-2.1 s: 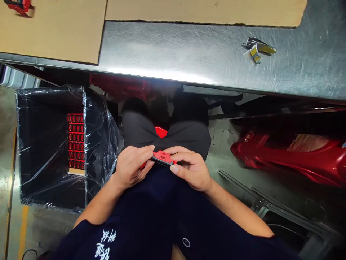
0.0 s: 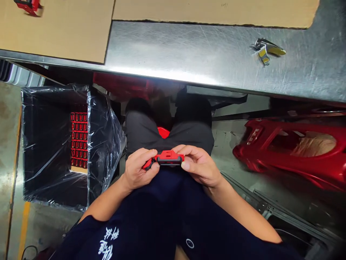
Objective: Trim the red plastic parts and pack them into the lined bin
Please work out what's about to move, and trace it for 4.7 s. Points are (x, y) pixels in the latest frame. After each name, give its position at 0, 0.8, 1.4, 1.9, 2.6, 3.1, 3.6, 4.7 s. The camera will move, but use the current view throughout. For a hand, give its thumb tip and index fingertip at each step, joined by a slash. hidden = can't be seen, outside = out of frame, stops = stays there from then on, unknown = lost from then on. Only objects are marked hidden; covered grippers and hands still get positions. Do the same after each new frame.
red and black plastic frame part: (170, 158) (169, 157) (160, 157) (160, 164) (170, 170) (168, 168) (166, 169) (154, 164)
red and black plastic frame part: (148, 164) (149, 161) (151, 162) (148, 166) (153, 174) (151, 171) (150, 171) (142, 164)
metal nail clipper: (270, 46) (270, 46) (270, 46) (270, 53) (184, 179) (181, 175) (178, 177) (167, 171)
left hand: (157, 161)/(160, 151) (159, 162)/(160, 146) (168, 173)/(157, 140) (154, 179)/(160, 149) (175, 190)/(167, 155) (171, 187)/(164, 154) (170, 187)/(163, 156) (161, 182)/(156, 149)
right hand: (182, 164)/(178, 157) (182, 163)/(178, 160) (164, 173)/(156, 171) (256, 58)/(275, 45) (183, 186)/(181, 184) (177, 183)/(176, 182) (175, 185)/(174, 183) (177, 180)/(171, 179)

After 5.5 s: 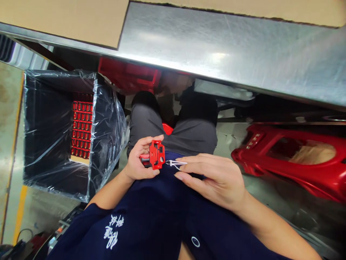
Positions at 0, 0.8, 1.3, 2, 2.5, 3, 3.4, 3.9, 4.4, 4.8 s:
red and black plastic frame part: (157, 155) (159, 162) (172, 168) (172, 169) (172, 170) stops
red and black plastic frame part: (145, 158) (146, 166) (161, 172) (161, 172) stops
metal nail clipper: (176, 163) (274, 42) (285, 41) stops
left hand: (160, 175)/(153, 140) (165, 172)/(150, 149) (173, 174)/(173, 157) (173, 174)/(175, 157) (172, 175)/(175, 158) (173, 178)/(176, 159) (173, 176)/(175, 158) (172, 177)/(176, 158) stops
right hand: (178, 173)/(179, 172) (255, 66)/(265, 56) (174, 161)/(169, 163) (175, 167)/(168, 166) (173, 166)/(169, 169) stops

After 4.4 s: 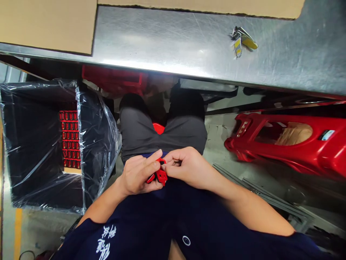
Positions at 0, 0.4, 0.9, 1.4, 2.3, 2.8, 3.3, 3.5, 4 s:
left hand: (164, 178)/(162, 160) (165, 179)/(164, 160) (164, 180)/(164, 161) (164, 181)/(163, 160) (163, 179)/(163, 156) (167, 186)/(167, 158) (166, 184)/(168, 158) stops
right hand: (164, 169)/(163, 172) (164, 170)/(162, 173) (167, 171)/(163, 177) (167, 172)/(165, 180) (162, 166)/(168, 180) unknown

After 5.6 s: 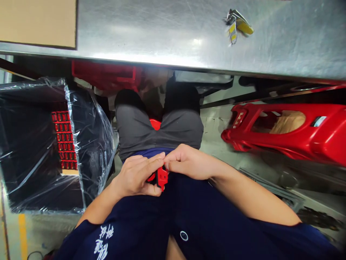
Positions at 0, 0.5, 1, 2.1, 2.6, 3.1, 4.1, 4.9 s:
red and black plastic frame part: (163, 177) (162, 178) (162, 177) (159, 162) (157, 157) (157, 154) (156, 151) (159, 152)
red and black plastic frame part: (151, 178) (151, 178) (151, 177) (146, 164) (146, 164) (146, 162) (144, 161) (140, 159)
left hand: (164, 184)/(167, 157) (164, 185)/(167, 159) (163, 183)/(166, 157) (162, 171)/(155, 144) (163, 173)/(153, 144) (161, 170)/(151, 141) (158, 166)/(147, 140) (150, 163)/(148, 152)
right hand: (167, 168)/(180, 174) (168, 170)/(178, 177) (163, 168)/(179, 175) (170, 168)/(159, 164) (165, 174)/(157, 161) (163, 171)/(157, 160) (160, 163)/(156, 153) (163, 153)/(161, 145)

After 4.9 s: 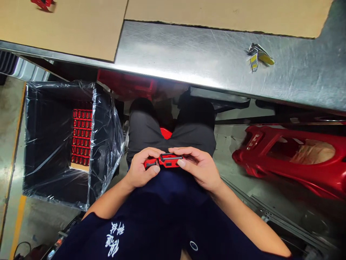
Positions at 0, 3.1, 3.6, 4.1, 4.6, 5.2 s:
red and black plastic frame part: hidden hidden (161, 144) (164, 148) (162, 152) (163, 157)
left hand: (161, 169)/(159, 158) (79, 148)/(83, 148) (158, 133)/(163, 130) (159, 142)/(165, 132) (158, 151)/(164, 135) (164, 167)/(164, 137)
right hand: (176, 161)/(174, 153) (165, 136)/(171, 136) (154, 159)/(159, 154) (160, 160)/(165, 160) (157, 166)/(163, 165) (160, 173)/(165, 170)

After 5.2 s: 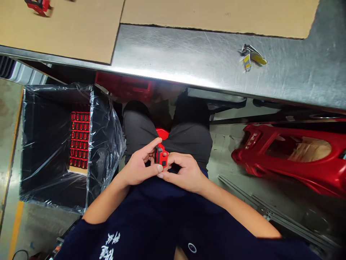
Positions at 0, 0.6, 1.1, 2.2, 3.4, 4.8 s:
red and black plastic frame part: (161, 157) (160, 162) (161, 162) (159, 159) (164, 159) (167, 169)
left hand: (163, 168)/(162, 138) (159, 168)/(168, 145) (156, 165)/(167, 147) (167, 172)/(158, 140) (165, 167)/(156, 150) (178, 186)/(153, 153)
right hand: (159, 174)/(164, 171) (170, 170)/(164, 169) (163, 171)/(162, 171) (160, 170)/(159, 173) (160, 167)/(161, 162) (171, 163)/(163, 160)

